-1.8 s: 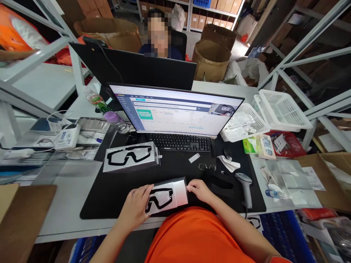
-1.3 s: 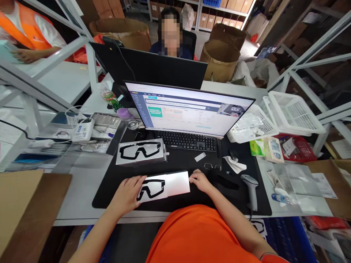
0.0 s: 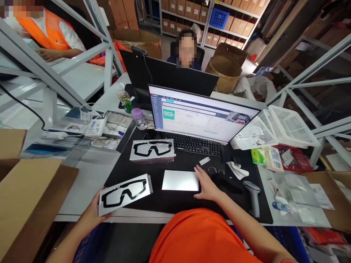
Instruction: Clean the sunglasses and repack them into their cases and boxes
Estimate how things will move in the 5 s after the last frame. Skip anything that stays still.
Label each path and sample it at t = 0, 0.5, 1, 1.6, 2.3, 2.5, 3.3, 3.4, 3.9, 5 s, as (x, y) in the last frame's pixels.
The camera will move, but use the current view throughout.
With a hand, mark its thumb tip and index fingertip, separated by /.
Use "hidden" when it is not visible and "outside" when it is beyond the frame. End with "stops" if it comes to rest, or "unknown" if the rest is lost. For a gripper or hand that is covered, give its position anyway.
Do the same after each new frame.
silver box sleeve with sunglasses print: (125, 194) (126, 189) (110, 196) stops
silver inner box tray: (180, 180) (182, 183) (175, 201) (181, 201) (184, 202) (185, 202) (186, 199) (186, 199) (185, 206) (197, 169)
bunch of white paper cards: hidden hidden (183, 172) (179, 169) (177, 168) (177, 168) (182, 197) (181, 200) (202, 173) (202, 173)
black zippered glasses case: hidden hidden (181, 181) (181, 181) (181, 181) (181, 181) (181, 181) (181, 181) (181, 181) (206, 184)
left hand: (112, 208)/(103, 188) (118, 204)/(101, 186) (142, 196)/(129, 183) (165, 216)/(169, 219) (169, 213)/(172, 219) (169, 212)/(173, 218) (173, 211)/(176, 217) (173, 211)/(175, 218) (171, 217)/(174, 225) (190, 194)/(188, 184)
right hand: (197, 196)/(194, 169) (198, 195)/(195, 175) (193, 213)/(184, 213) (183, 178)/(180, 162) (180, 166)/(180, 159) (181, 166)/(182, 161) (193, 203)/(187, 200) (188, 209)/(182, 199) (194, 188)/(186, 172) (218, 187)/(205, 201)

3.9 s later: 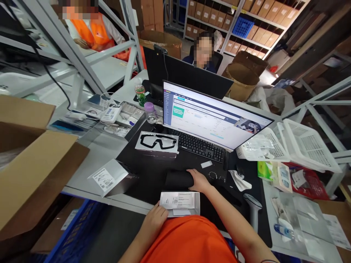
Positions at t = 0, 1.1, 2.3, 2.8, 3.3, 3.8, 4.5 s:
silver inner box tray: (180, 204) (193, 170) stops
black zippered glasses case: (179, 179) (204, 187) (191, 189) (190, 187) (236, 185) (212, 199) (184, 200)
left hand: (164, 212)/(165, 221) (186, 192)/(186, 183) (180, 179)/(188, 178) (181, 181)/(179, 175) unknown
right hand: (191, 189)/(186, 171) (217, 192)/(201, 204) (216, 201)/(213, 219) (217, 196)/(209, 212) (239, 178)/(229, 191) (214, 165)/(209, 175) (194, 198)/(189, 188)

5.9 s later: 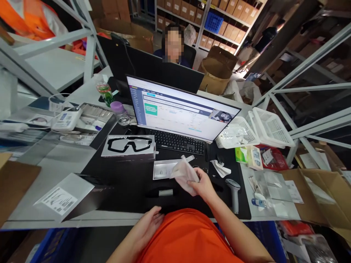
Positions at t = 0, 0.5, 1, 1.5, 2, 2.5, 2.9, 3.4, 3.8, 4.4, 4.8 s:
grey drawstring pouch: (185, 175) (170, 201) (143, 192) (133, 195) (138, 195) (156, 194) (167, 196) (176, 190) (183, 199) (179, 198) (181, 195)
left hand: (158, 203)/(159, 202) (164, 201)/(159, 196) (136, 196)/(130, 190) (129, 200)/(120, 197) (135, 199)/(131, 197) (152, 196)/(147, 191) (156, 200)/(157, 199) (169, 203)/(172, 186) (178, 208)/(175, 193) (169, 213)/(177, 209) (161, 202)/(165, 205)
right hand: (186, 184)/(189, 175) (189, 177)/(188, 172) (201, 174)/(201, 172) (200, 174)/(199, 174) (164, 203)/(167, 201) (173, 189)/(172, 174) (183, 180)/(184, 175) (186, 192)/(181, 193) (190, 202)/(187, 206) (183, 209)/(181, 213) (193, 200)/(188, 203)

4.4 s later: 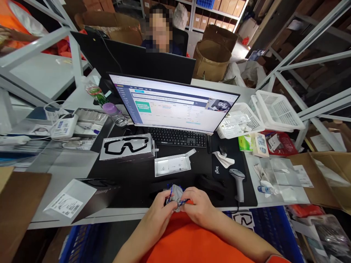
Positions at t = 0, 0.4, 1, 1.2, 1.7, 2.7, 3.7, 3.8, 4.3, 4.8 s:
grey drawstring pouch: (175, 197) (176, 194) (175, 188) (172, 193) (170, 197) (192, 177) (198, 166) stops
sunglasses with white arms: hidden hidden hidden hidden hidden (232, 170) (198, 189) (190, 186) (176, 174) (155, 171)
white tissue wrap: hidden hidden hidden (176, 194) (186, 196) (236, 169) (204, 183) (199, 181) (218, 160) hidden
white protective paper strip: hidden hidden hidden hidden hidden hidden hidden hidden (177, 179) (168, 171)
left hand: (169, 210)/(177, 206) (160, 200)/(165, 202) (162, 197)/(166, 197) (164, 202)/(174, 203) (177, 215)/(184, 224) (183, 181)/(182, 182) (192, 191)/(194, 190) (184, 187)/(184, 184) (163, 178)/(161, 177) (137, 182)/(138, 178)
right hand: (182, 206)/(181, 210) (192, 196)/(187, 200) (192, 193)/(188, 196) (185, 207)/(179, 198) (181, 205)/(183, 204) (250, 173)/(245, 170) (211, 185)/(204, 175) (212, 184)/(204, 176) (229, 165)/(230, 163) (193, 168)/(192, 168)

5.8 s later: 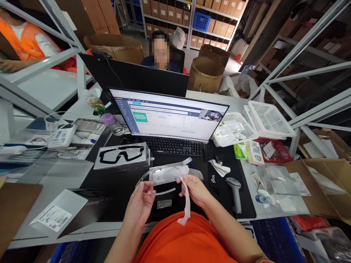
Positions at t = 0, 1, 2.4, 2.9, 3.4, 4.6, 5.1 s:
sunglasses with white arms: (156, 182) (148, 191) hidden hidden (154, 177) (175, 183) (177, 184)
white protective paper strip: (185, 201) (199, 178) hidden hidden hidden hidden hidden
small white packet: (187, 161) (187, 161) (194, 156) hidden hidden hidden hidden
white cleaning cloth: (220, 168) (220, 168) (220, 168) (220, 168) (220, 168) (228, 161) (186, 188)
left hand: (147, 180)/(150, 183) (139, 196)/(134, 187) unknown
right hand: (183, 175)/(174, 184) (197, 178)/(196, 182) (216, 152)/(218, 150) unknown

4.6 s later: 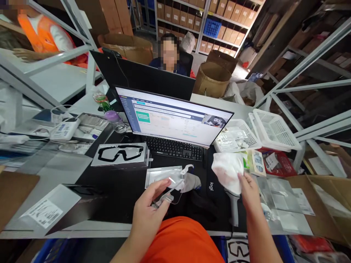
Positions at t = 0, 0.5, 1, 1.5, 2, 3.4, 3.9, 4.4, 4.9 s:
sunglasses with white arms: (171, 190) (173, 191) (181, 188) (176, 192) (174, 193) (171, 193) (179, 191) (188, 192) (184, 192)
white cleaning cloth: (228, 170) (183, 196) (185, 190) (218, 183) (228, 192) (187, 195) (181, 194) (192, 201) (184, 202)
left hand: (168, 196)/(168, 184) (172, 199)/(166, 181) (175, 206)/(183, 188) (169, 201)/(173, 181) (166, 199)/(171, 179) (168, 195)/(167, 178) (175, 202)/(175, 182) (177, 202)/(186, 188) (173, 203)/(180, 185)
right hand: (237, 173)/(231, 175) (184, 220)/(172, 211) (189, 191)/(200, 202) (217, 176)/(227, 165) (229, 176)/(231, 187) (199, 180)/(192, 179) (175, 204)/(188, 207) (200, 185)/(208, 192) (184, 198)/(199, 199)

